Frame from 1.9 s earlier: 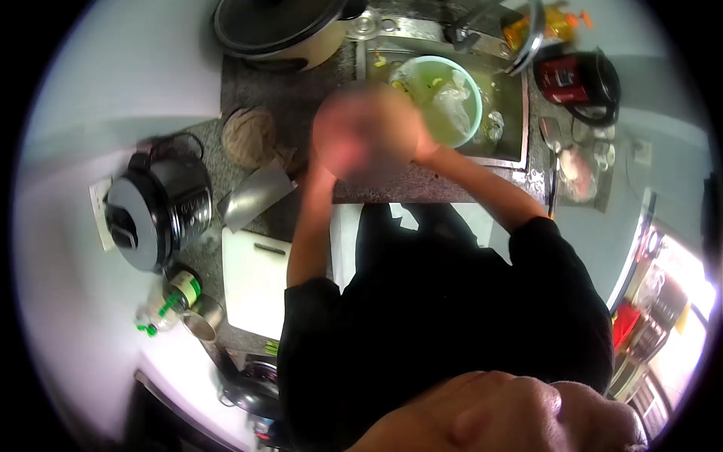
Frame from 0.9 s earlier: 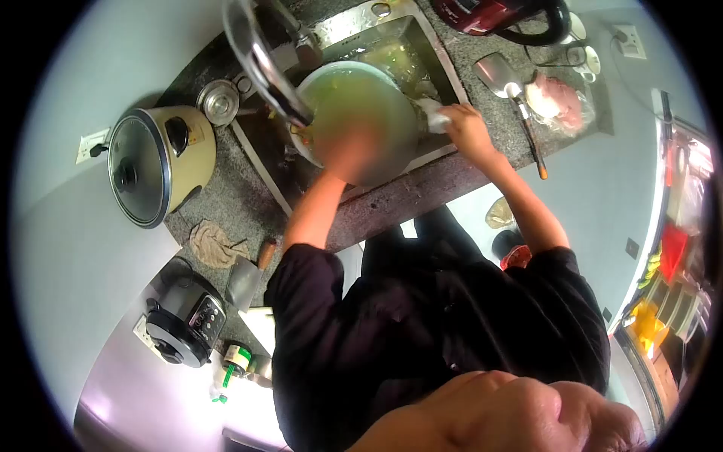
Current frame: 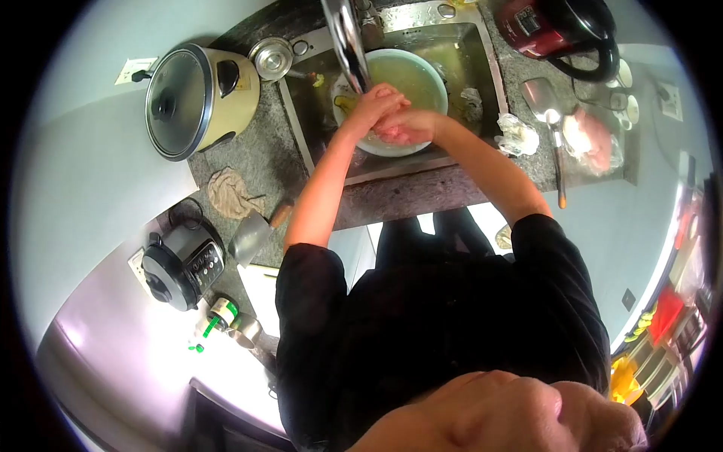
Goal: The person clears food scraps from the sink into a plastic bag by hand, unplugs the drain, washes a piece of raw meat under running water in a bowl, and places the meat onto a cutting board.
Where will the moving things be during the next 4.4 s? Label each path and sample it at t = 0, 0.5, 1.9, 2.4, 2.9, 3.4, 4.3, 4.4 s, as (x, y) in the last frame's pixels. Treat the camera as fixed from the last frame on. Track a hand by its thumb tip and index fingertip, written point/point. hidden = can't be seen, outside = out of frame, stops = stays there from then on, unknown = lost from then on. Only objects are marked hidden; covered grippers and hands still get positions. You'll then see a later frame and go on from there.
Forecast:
small piece of raw meat: (391, 122) (353, 146) (242, 190) stops
large clear plastic bag with yellow print: hidden hidden (454, 105) (446, 123) (431, 112) (431, 137) (509, 171) (509, 181)
left hand: (398, 94)/(402, 96) (353, 123)/(351, 116) (415, 103)/(424, 100) (417, 89)/(435, 85) (384, 87)/(407, 83) (478, 166)/(472, 169) (500, 227)/(509, 214) (501, 224)/(510, 211)
right hand: (378, 123)/(379, 128) (362, 152)/(352, 141) (499, 67)/(483, 73) (469, 80)/(457, 87) (464, 107)/(456, 108) (480, 142)/(487, 115) (570, 170)/(566, 169) (566, 181)/(568, 186)

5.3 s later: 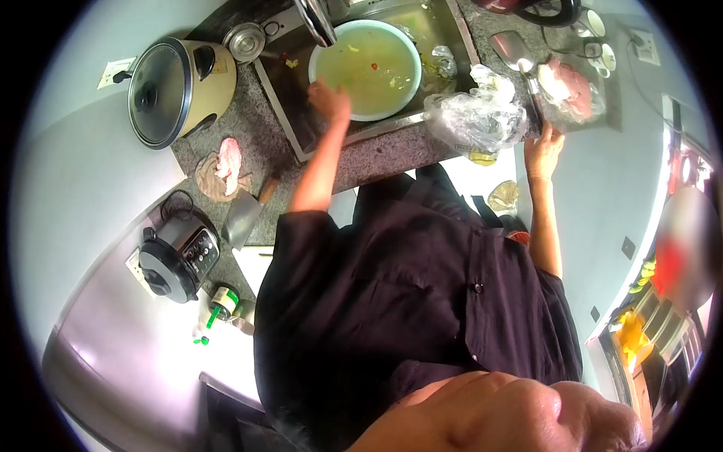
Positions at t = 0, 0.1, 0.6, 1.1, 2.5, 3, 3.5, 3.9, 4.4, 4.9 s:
light blue plastic bowl: (365, 70) (365, 71) (345, 79) (319, 73) (225, 194) stops
large clear plastic bag with yellow print: (477, 122) (477, 121) (472, 122) (473, 113) (474, 111) (498, 117) (518, 130) (512, 128) (514, 124) (518, 131)
small crumpled clear plastic scrap: (444, 61) (444, 61) (444, 61) (444, 61) (444, 61) (444, 61) (444, 61) (444, 61) (444, 61) (433, 48)
left hand: (341, 85)/(325, 79) (327, 86)/(312, 85) (313, 76)/(308, 72) (306, 97)/(306, 93) (222, 236)/(223, 237) (463, 132)/(478, 123) (368, 79)/(365, 67) (367, 117)/(364, 113) (417, 66)/(417, 65) (432, 73)/(441, 62)
right hand: (535, 137)/(548, 123) (534, 134)/(547, 124) (508, 124)/(514, 124) (517, 118)/(517, 112) (523, 92)/(531, 83) (540, 101)/(534, 106) (586, 176)/(566, 152) (584, 175)/(570, 156) (585, 171)/(570, 150) (587, 190)/(573, 172)

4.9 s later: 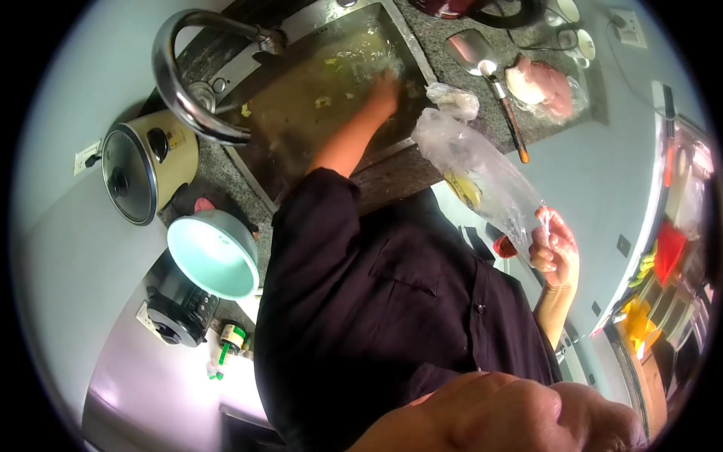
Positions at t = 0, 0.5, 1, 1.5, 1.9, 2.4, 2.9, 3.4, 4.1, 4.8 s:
large clear plastic bag with yellow print: (474, 175) (486, 176) (485, 182) (468, 180) (451, 151) (483, 164) (453, 137) (447, 140) (450, 145) (437, 160)
crumpled white plastic wrapper: (453, 101) (453, 101) (450, 106) (359, 96) (471, 161) (474, 143) (452, 139) (450, 145) (452, 149) (447, 167)
small crumpled clear plastic scrap: (390, 68) (390, 80) (433, 90) hidden hidden hidden hidden hidden hidden hidden
left hand: (393, 96)/(400, 81) (394, 83)/(401, 72) (454, 103)/(453, 111) (342, 99)/(354, 83) (454, 134)/(489, 135) (462, 137)/(461, 125) (339, 101)/(331, 84) (344, 113)/(340, 100) (291, 134)/(281, 132) (283, 142)/(286, 133)
right hand: (555, 238)/(541, 214) (549, 226)/(537, 204) (544, 227)/(532, 199) (530, 205)/(517, 158) (529, 162)/(509, 112) (552, 203)/(538, 142) (536, 183)/(524, 144) (529, 178)/(512, 149) (538, 182)/(514, 154) (520, 196)/(492, 163)

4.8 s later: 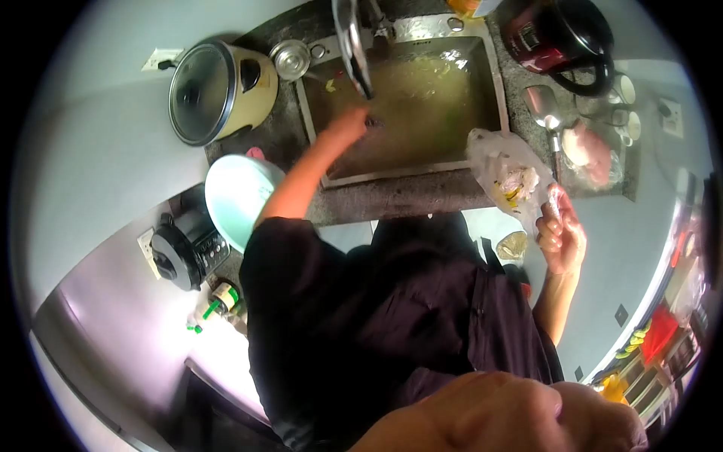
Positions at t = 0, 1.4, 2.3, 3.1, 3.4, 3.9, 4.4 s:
large clear plastic bag with yellow print: (511, 175) (519, 158) (538, 169) (529, 163) (527, 159) (526, 160) (543, 162)
crumpled white plastic wrapper: (519, 182) (512, 153) (530, 156) hidden hidden hidden hidden
bunch of green vegetable scraps: hidden hidden (509, 162) (509, 136) (505, 133) (505, 134) (514, 135)
left hand: (364, 123)/(369, 116) (414, 123)/(422, 112) (519, 157)/(519, 162) (413, 111)/(409, 102) (419, 115)/(417, 103) (421, 103)/(420, 104) (542, 184)/(530, 179)
right hand: (568, 218)/(550, 190) (588, 218)/(579, 176) (590, 211)/(574, 164) (594, 214)/(578, 173) (592, 213)/(578, 175) (589, 211)/(576, 171) (594, 206)/(578, 163)

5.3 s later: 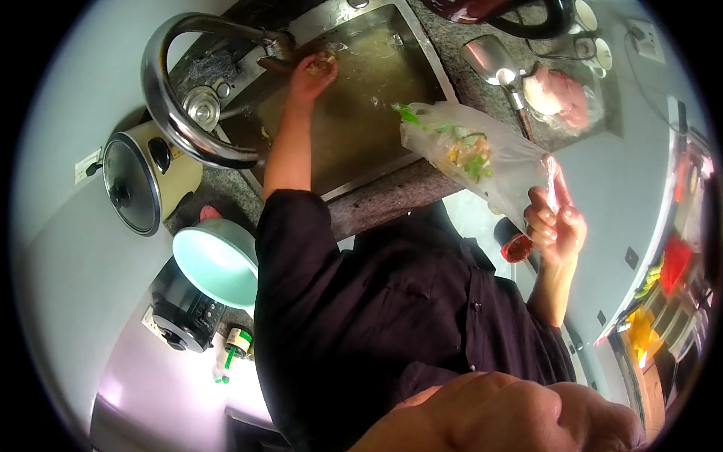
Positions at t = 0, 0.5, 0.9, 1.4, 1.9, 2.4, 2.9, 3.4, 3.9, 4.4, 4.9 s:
large clear plastic bag with yellow print: (477, 156) (485, 156) (474, 153) (467, 149) (467, 156) (479, 174) (465, 158) (465, 149) (475, 156) (514, 163) (504, 177)
bunch of green vegetable scraps: (441, 129) (452, 133) (437, 129) (432, 126) (428, 131) (397, 131) (427, 131) (429, 125) (438, 128) (490, 135) (438, 133)
left hand: (313, 57)/(319, 58) (431, 109)/(430, 110) (347, 117)/(343, 107) (351, 110)/(349, 98) (355, 104)/(352, 103) (453, 135)/(455, 126) (299, 102)/(293, 99) (355, 117)/(352, 102) (351, 118)/(351, 110) (416, 79)/(415, 74) (484, 154)/(487, 145)
right hand: (568, 209)/(547, 156) (574, 203)/(551, 147) (568, 210)/(549, 155) (559, 212)/(544, 158) (561, 214)/(544, 155) (563, 212)/(537, 149) (561, 205)/(541, 153) (562, 206)/(540, 151) (567, 215)/(547, 163) (577, 223)/(555, 174) (574, 220)/(549, 163)

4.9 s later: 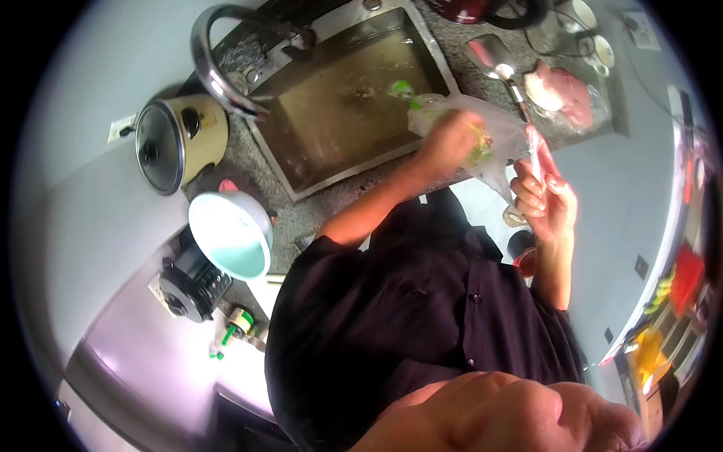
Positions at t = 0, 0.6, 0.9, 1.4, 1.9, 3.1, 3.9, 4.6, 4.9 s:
large clear plastic bag with yellow print: (480, 141) (456, 127) (452, 123) (459, 122) (463, 126) (468, 129) (464, 126) (463, 127) (463, 120)
bunch of green vegetable scraps: (416, 101) (424, 106) (423, 100) (426, 101) (428, 103) (429, 105) (430, 105) (429, 105) (424, 107)
left hand: (473, 133)/(476, 125) (353, 144)/(355, 143) (394, 127)/(401, 131) (360, 104)/(360, 100) (369, 113)/(369, 106) (336, 93)/(333, 92) (369, 108)/(365, 98) (367, 84)/(373, 88) (484, 141)/(483, 145)
right hand: (553, 180)/(528, 131) (547, 160)/(524, 117) (542, 153)/(520, 115) (555, 161)/(538, 123) (553, 167)/(541, 125) (559, 171)/(538, 128) (553, 169)/(536, 128) (552, 169)/(534, 127) (552, 166)/(531, 121)

